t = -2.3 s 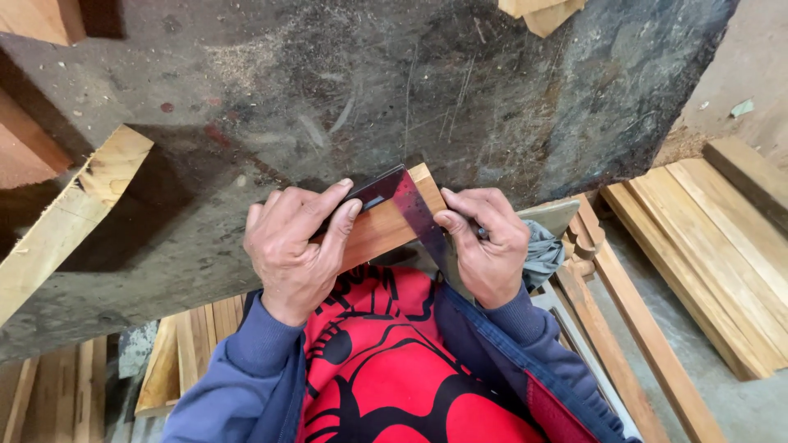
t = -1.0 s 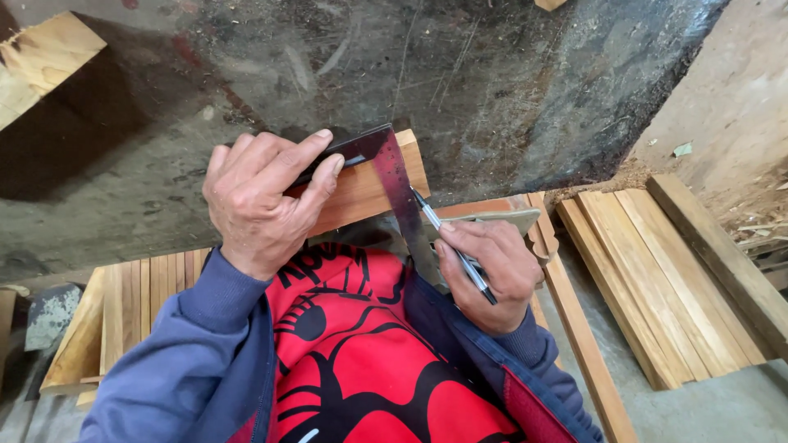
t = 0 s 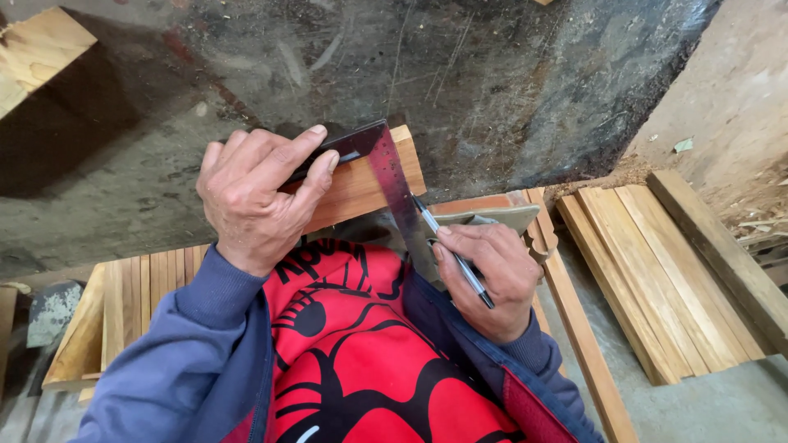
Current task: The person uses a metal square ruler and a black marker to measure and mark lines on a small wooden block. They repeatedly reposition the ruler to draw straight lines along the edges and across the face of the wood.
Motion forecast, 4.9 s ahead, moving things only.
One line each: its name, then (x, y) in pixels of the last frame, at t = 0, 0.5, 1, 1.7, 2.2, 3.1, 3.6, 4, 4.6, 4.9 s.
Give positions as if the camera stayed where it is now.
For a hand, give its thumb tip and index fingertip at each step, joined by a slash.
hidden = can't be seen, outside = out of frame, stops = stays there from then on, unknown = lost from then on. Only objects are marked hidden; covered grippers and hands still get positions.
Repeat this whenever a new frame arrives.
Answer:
metal square ruler with black handle: (390, 175) (393, 177) (605, 359) (641, 258) (443, 131) (456, 139) (479, 94) (365, 46) (378, 15) (379, 17)
black and silver marker pen: (453, 252) (453, 206) (569, 409) (606, 361) (490, 249) (485, 236) (469, 234) (432, 188) (451, 175) (452, 175)
light brown wooden block: (345, 191) (346, 192) (357, 255) (385, 167) (360, 153) (398, 147) (349, 148) (331, 148) (306, 102) (307, 92)
left hand: (332, 152)/(323, 137) (336, 155)/(334, 138) outside/(556, 418) (342, 207)/(357, 134) (364, 180)/(349, 105) (385, 184)/(380, 123) (362, 178)/(327, 115) (412, 218)/(405, 107) (401, 167)/(402, 120) (399, 161)/(403, 116)
right hand: (437, 244)/(435, 237) (418, 174)/(423, 170) (561, 374)/(537, 362) (605, 338)/(602, 327) (475, 228)/(475, 209) (461, 221)/(469, 206) (466, 201)/(476, 190) (404, 160)/(405, 151) (411, 167)/(411, 162) (414, 167)/(415, 166)

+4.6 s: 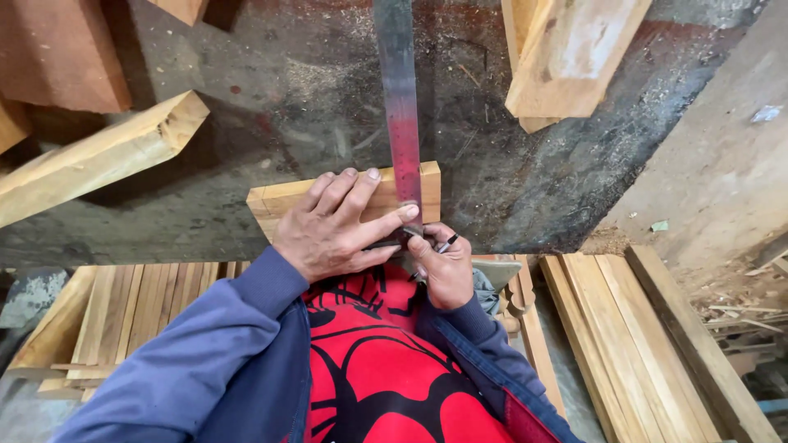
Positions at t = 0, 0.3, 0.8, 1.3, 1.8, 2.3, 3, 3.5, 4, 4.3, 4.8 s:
metal square ruler with black handle: (403, 129) (403, 126) (404, 124) (404, 125) (406, 129) (410, 142) (412, 162) (414, 167) (413, 177) (412, 180) (499, 182)
black and silver marker pen: (441, 249) (441, 248) (441, 247) (441, 248) (449, 251) (463, 225) (469, 268) (457, 271) (444, 255) (451, 245) (512, 239)
light brown wooden block: (345, 201) (346, 193) (347, 189) (347, 190) (350, 193) (349, 200) (351, 211) (352, 212) (350, 218) (346, 230) (307, 256)
left hand: (402, 244)/(409, 213) (402, 240)/(410, 209) (404, 237)/(413, 208) (404, 235)/(411, 206) (406, 239)/(413, 206) (406, 239)/(414, 206) (405, 242)/(413, 208) (408, 243)/(419, 207) (413, 247)/(417, 207) (408, 251)/(415, 214) (305, 292)/(257, 231)
right hand: (410, 237)/(410, 233) (413, 237)/(413, 236) (413, 235)/(413, 234) (411, 236)/(411, 234) (426, 236)/(416, 234) (444, 216)/(455, 202) (453, 251)/(453, 245) (446, 257)/(444, 251) (430, 246)/(421, 239) (422, 228)/(417, 231) (506, 229)/(506, 224)

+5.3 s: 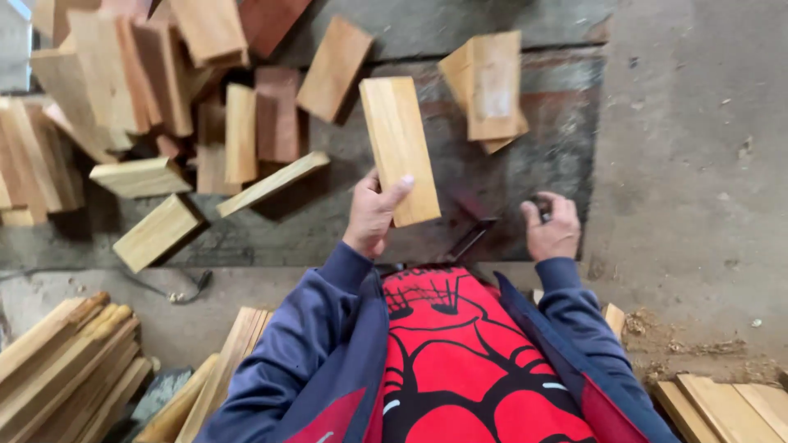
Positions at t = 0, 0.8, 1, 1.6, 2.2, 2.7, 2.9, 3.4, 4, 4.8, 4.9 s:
metal square ruler with black handle: (468, 206) (468, 206) (468, 206) (468, 206) (443, 184) (444, 205) (457, 271) (500, 432) (496, 328) (373, 233) (366, 224)
black and silver marker pen: (543, 212) (539, 207) (539, 206) (544, 202) (505, 221) hidden hidden hidden (476, 344) (447, 230) (448, 232)
light brown wooden block: (399, 150) outside outside hidden hidden hidden hidden hidden hidden hidden hidden
pale yellow wooden block: (273, 183) (273, 183) (273, 183) (273, 183) (273, 183) (301, 178) (297, 180) (362, 231) (399, 220) (389, 218) (388, 223)
left hand: (410, 179)/(403, 163) outside outside (485, 300)/(491, 298) (246, 239)/(209, 221) (270, 211)/(279, 194) (267, 208)/(280, 180) (353, 271)/(362, 222) (395, 256)/(385, 209) (336, 222)/(334, 218) (326, 212)/(328, 209)
right hand: (525, 206)/(540, 196) (532, 209)/(545, 201) (531, 209)/(545, 202) (523, 206)/(540, 198) (481, 221)/(505, 217) (471, 246)/(490, 257) (466, 310)/(467, 320) (496, 426)/(493, 424) (504, 314)/(500, 318) (420, 230)/(440, 221) (420, 231)/(435, 222)

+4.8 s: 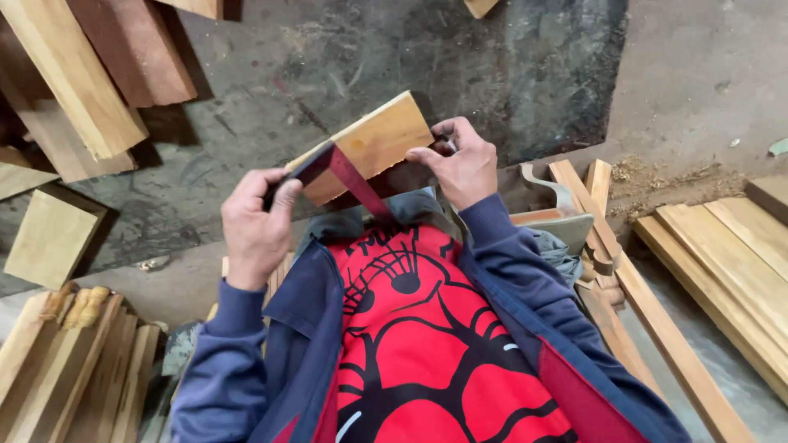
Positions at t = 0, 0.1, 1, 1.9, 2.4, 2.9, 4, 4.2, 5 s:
metal square ruler with black handle: (355, 182) (343, 172) (645, 269) (424, 148) (370, 126) (377, 130) (370, 124) (368, 119) (373, 124)
black and silver marker pen: (448, 144) (449, 145) hidden (474, 216) (437, 186) (441, 187) (425, 159) (413, 158) (456, 204)
pale yellow wooden block: (366, 145) (362, 148) (350, 148) (392, 185) (389, 180) (392, 176) (351, 185) stops
left hand: (296, 181)/(292, 174) (277, 169)/(278, 164) (349, 181)/(317, 157) (412, 193)/(381, 148) (406, 204)/(408, 171) (408, 198)/(414, 171) (401, 203)/(401, 167) stops
right hand: (412, 152)/(435, 133) (411, 152)/(428, 135) (668, 283)/(678, 267) (454, 205)/(464, 192) (420, 178)/(412, 180) (422, 178)/(415, 178) (409, 156)/(410, 143) (398, 159)/(393, 146) (442, 204)/(443, 202)

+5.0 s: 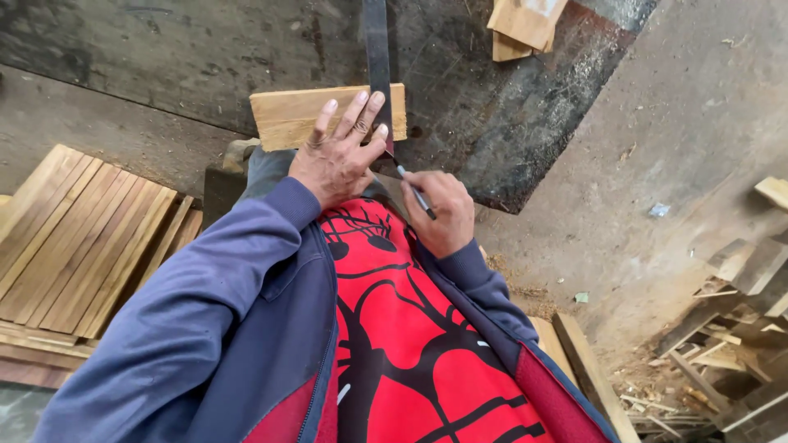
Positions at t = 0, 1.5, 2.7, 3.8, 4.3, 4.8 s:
metal square ruler with black handle: (379, 80) (354, 118) (367, 72) (372, 69) (364, 87) (362, 96)
black and silver marker pen: (414, 190) hidden (400, 109) (399, 108) (403, 92) (384, 117)
pale yellow wooden block: (326, 117) (297, 57) (331, 71) (332, 77) (325, 85) (321, 92)
left hand: (358, 164)/(384, 129) (336, 109)/(340, 111) (340, 40)/(336, 32) (345, 40)/(342, 35) (340, 52)/(333, 48) (339, 55)/(334, 53)
right hand: (402, 183)/(403, 182) (360, 121)/(362, 114) (382, 90)/(387, 82) (385, 88)/(391, 79) (399, 85)/(409, 77) (378, 117)/(380, 109)

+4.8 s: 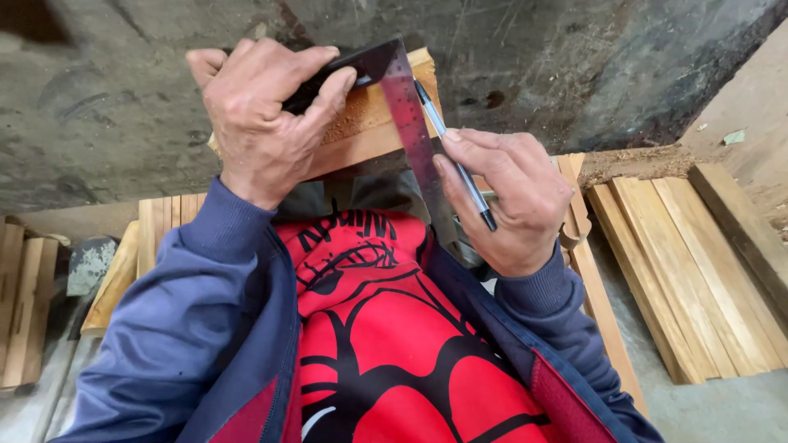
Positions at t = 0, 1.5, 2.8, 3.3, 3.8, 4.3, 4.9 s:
metal square ruler with black handle: (406, 113) hidden (333, 2) outside outside outside outside
pale yellow wooden block: (345, 126) (326, 132) (280, 109) (279, 97) (286, 99) stops
left hand: (348, 64)/(339, 61) (463, 441)/(498, 402) (354, 159)/(358, 117) (360, 147)/(367, 107) (374, 158)/(375, 98) (373, 154)/(374, 97) (373, 150)/(376, 98)
right hand: (445, 157)/(444, 146) (483, 87)/(478, 108) (393, 139)/(394, 136) (396, 135)/(398, 134) (391, 140)/(392, 132) (391, 140)/(391, 126) (423, 132)/(416, 122)

